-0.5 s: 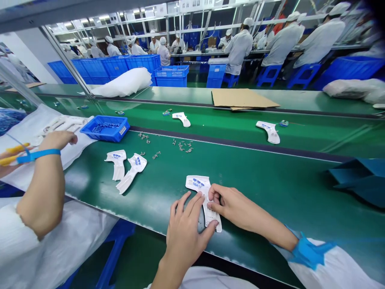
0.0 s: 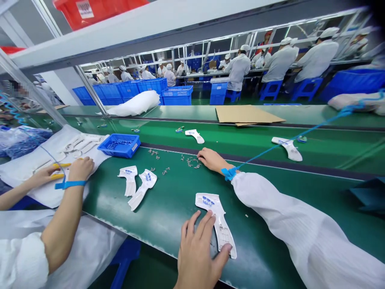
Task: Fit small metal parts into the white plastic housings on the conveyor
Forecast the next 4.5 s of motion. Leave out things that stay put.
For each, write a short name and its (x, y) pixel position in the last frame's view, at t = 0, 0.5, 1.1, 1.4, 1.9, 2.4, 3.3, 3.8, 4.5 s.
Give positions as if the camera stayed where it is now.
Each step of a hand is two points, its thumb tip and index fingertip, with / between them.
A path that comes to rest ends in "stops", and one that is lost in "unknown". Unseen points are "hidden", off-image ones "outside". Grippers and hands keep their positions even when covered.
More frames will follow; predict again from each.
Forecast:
white plastic housing with blue buttons: (217, 218) (210, 214) (219, 220) (219, 219) (217, 217) (218, 213) (222, 137) (288, 154) (288, 154)
white plastic housing with blue buttons: (144, 187) (144, 187) (144, 187) (144, 187) (144, 187) (144, 187) (145, 184) (206, 214) (239, 223)
left hand: (222, 245)/(216, 218) (217, 236)/(222, 227) (218, 232)/(224, 236) (228, 242)/(220, 217) (230, 245)/(219, 217) (227, 241)/(219, 215) (147, 202)/(143, 192) (219, 249)/(212, 226) (233, 242)/(238, 232)
right hand: (200, 158)/(198, 158) (220, 222)/(211, 212) (221, 224)/(220, 228) (226, 223)/(228, 231) (226, 223)/(230, 231) (221, 218)/(221, 216) (224, 147)/(219, 146) (205, 165)/(204, 166) (237, 203)/(233, 202)

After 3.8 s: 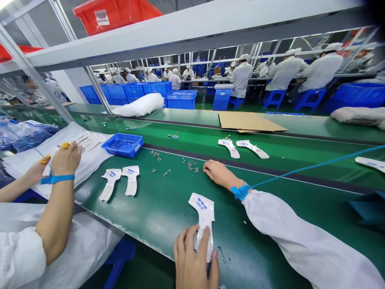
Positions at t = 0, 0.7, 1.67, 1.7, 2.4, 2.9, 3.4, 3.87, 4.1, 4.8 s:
white plastic housing with blue buttons: (205, 218) (236, 228) (235, 223) (235, 223) (238, 230) stops
small metal spring contact: hidden (234, 207) (231, 240) (231, 239) (241, 242) (240, 241) (242, 239) (240, 239) hidden hidden
left hand: (216, 254)/(210, 230) (231, 247)/(236, 237) (229, 244)/(236, 247) (229, 244)/(236, 247) (246, 265)/(235, 231) (245, 263)/(235, 230) (245, 262)/(234, 230) (245, 261)/(234, 229) (243, 260)/(234, 229) (253, 267)/(235, 230)
right hand: (205, 170)/(204, 170) (236, 208)/(231, 208) (230, 236)/(229, 236) (231, 236)/(228, 234) (240, 241)/(240, 248) (239, 239)/(240, 242) (245, 237)/(241, 241) (239, 237)/(240, 238) (235, 214)/(234, 216) (195, 162)/(193, 163)

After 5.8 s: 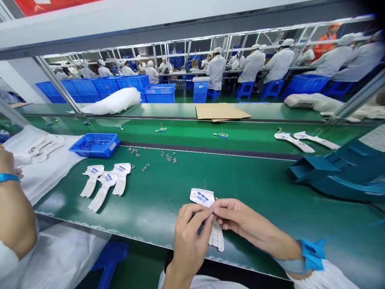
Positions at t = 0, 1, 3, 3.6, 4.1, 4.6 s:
white plastic housing with blue buttons: (210, 211) (209, 210) (314, 142) stops
white plastic housing with blue buttons: (122, 177) (122, 177) (185, 198) (188, 201) stops
small metal spring contact: (213, 211) (216, 220) hidden hidden hidden hidden
small metal spring contact: hidden hidden (185, 164) (201, 186) stops
left hand: (207, 217)/(215, 213) (221, 244)/(216, 219) (184, 211)/(189, 200) (198, 188)/(201, 188) (197, 185)/(201, 187) (199, 186)/(200, 192)
right hand: (211, 210)/(213, 216) (216, 220)/(219, 227) (186, 165)/(186, 166) (202, 187)/(202, 187) (203, 187)/(203, 188) (205, 186)/(204, 189)

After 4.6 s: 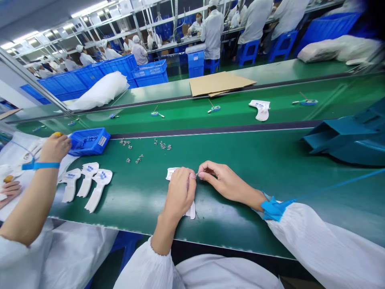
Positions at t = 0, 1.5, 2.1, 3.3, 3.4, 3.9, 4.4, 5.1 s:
small metal spring contact: (197, 175) (200, 168) (200, 172) (201, 172) (200, 172) (198, 198) (183, 192) (186, 192)
left hand: (193, 175)/(196, 180) (196, 173)/(198, 168) (197, 174)/(201, 176) (200, 176)/(201, 174) (198, 175)/(200, 172) (188, 212)/(182, 190) (190, 213)/(184, 191) (191, 213)/(184, 191)
right hand: (200, 174)/(200, 177) (204, 168)/(204, 172) (203, 169)/(203, 174) (204, 170)/(203, 175) (203, 170)/(202, 175) (200, 198)/(203, 204) (186, 194)/(189, 198) (187, 192)/(188, 187)

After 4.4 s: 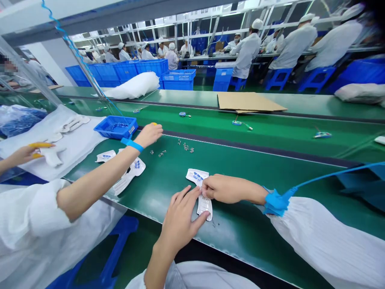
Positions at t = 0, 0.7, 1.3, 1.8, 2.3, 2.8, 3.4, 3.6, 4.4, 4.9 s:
white plastic housing with blue buttons: (203, 189) (204, 190) (204, 190) (204, 190) (205, 190) (205, 191) (200, 188) (207, 174) (250, 129) (250, 129)
left hand: (206, 213)/(204, 191) (208, 214)/(204, 192) (206, 212)/(204, 191) (206, 212)/(204, 191) (206, 213)/(204, 192) (206, 212)/(204, 192) (202, 208)/(202, 190) (188, 200)/(190, 183) (160, 167)/(164, 162) (157, 156)/(155, 155)
right hand: (206, 195)/(207, 199) (206, 194)/(206, 189) (215, 181)/(212, 181) (217, 195)/(215, 199) (210, 197)/(209, 201) (211, 197)/(210, 198) (203, 198)/(206, 185) (212, 173)/(215, 167) (167, 169)/(163, 164) (178, 160)/(169, 159)

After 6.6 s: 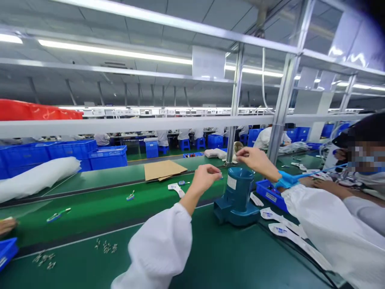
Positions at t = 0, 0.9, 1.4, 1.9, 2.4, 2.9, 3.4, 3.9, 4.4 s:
small metal spring contact: hidden hidden hidden hidden (150, 252) (155, 277) outside outside outside
left hand: (222, 176)/(220, 175) outside unknown
right hand: (237, 159)/(236, 159) (159, 231)/(152, 228) (123, 253)/(118, 253) (127, 250)/(125, 252) (148, 255)/(149, 254) (153, 276)/(157, 281) outside outside outside

